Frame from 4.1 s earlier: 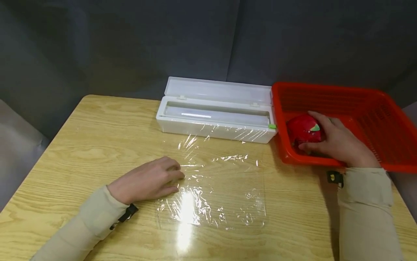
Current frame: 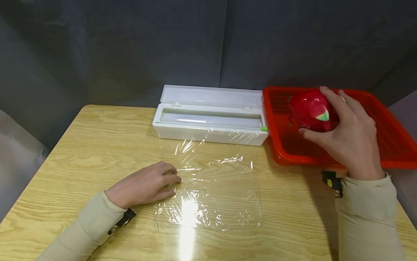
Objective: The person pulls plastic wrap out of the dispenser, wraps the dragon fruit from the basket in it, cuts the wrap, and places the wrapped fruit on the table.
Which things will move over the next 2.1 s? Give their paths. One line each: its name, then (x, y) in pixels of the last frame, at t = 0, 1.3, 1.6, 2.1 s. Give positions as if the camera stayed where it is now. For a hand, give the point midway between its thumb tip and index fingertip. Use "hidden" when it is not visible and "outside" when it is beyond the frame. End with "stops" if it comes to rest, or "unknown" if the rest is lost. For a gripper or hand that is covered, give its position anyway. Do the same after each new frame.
red dragon fruit with green tips: (313, 112) (306, 114) (301, 117) (290, 122)
right hand: (316, 111) (303, 117) (297, 120) (289, 126)

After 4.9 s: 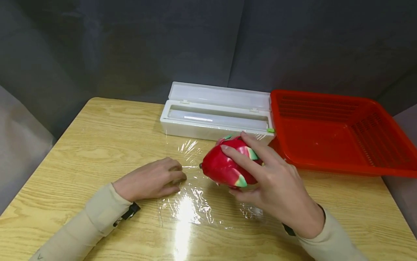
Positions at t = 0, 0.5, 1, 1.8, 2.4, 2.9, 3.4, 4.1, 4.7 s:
red dragon fruit with green tips: (232, 163) (223, 168) (217, 170) (211, 176) (208, 178) stops
right hand: (233, 170) (223, 175) (217, 177) (210, 181) (206, 184) (204, 185) (202, 184) stops

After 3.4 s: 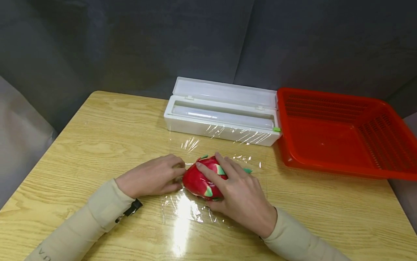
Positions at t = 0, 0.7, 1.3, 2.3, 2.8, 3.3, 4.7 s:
left hand: (190, 180) (191, 179) (192, 180) (191, 180) (190, 178) (189, 180) (184, 193)
right hand: (206, 183) (204, 183) (204, 181) (209, 178) (210, 176) (213, 177) (244, 180)

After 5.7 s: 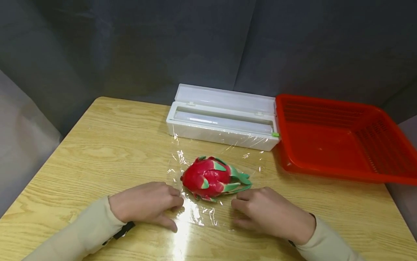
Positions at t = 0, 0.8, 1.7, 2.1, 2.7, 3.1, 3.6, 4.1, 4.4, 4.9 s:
clear plastic wrap sheet: (216, 186) (216, 186) (216, 185) (216, 183) (216, 180) (217, 179) (217, 178) (217, 176) stops
left hand: (181, 219) (176, 224) (174, 215) (173, 217) (175, 213) (175, 211) (172, 210) (172, 204) (173, 199) (177, 192)
right hand: (242, 216) (248, 235) (249, 225) (253, 224) (255, 218) (258, 214) (262, 211) (263, 207) (265, 204) (266, 198)

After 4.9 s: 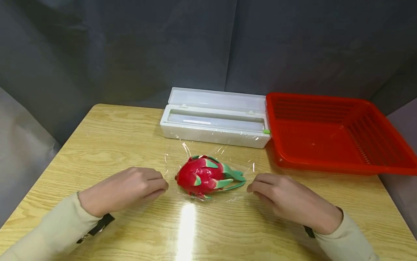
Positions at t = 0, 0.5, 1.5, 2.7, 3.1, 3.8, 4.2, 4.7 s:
left hand: (171, 190) (176, 187) (184, 184) (187, 176) (190, 173) (191, 166) stops
right hand: (257, 192) (253, 188) (250, 180) (238, 168) (232, 167) (228, 166) stops

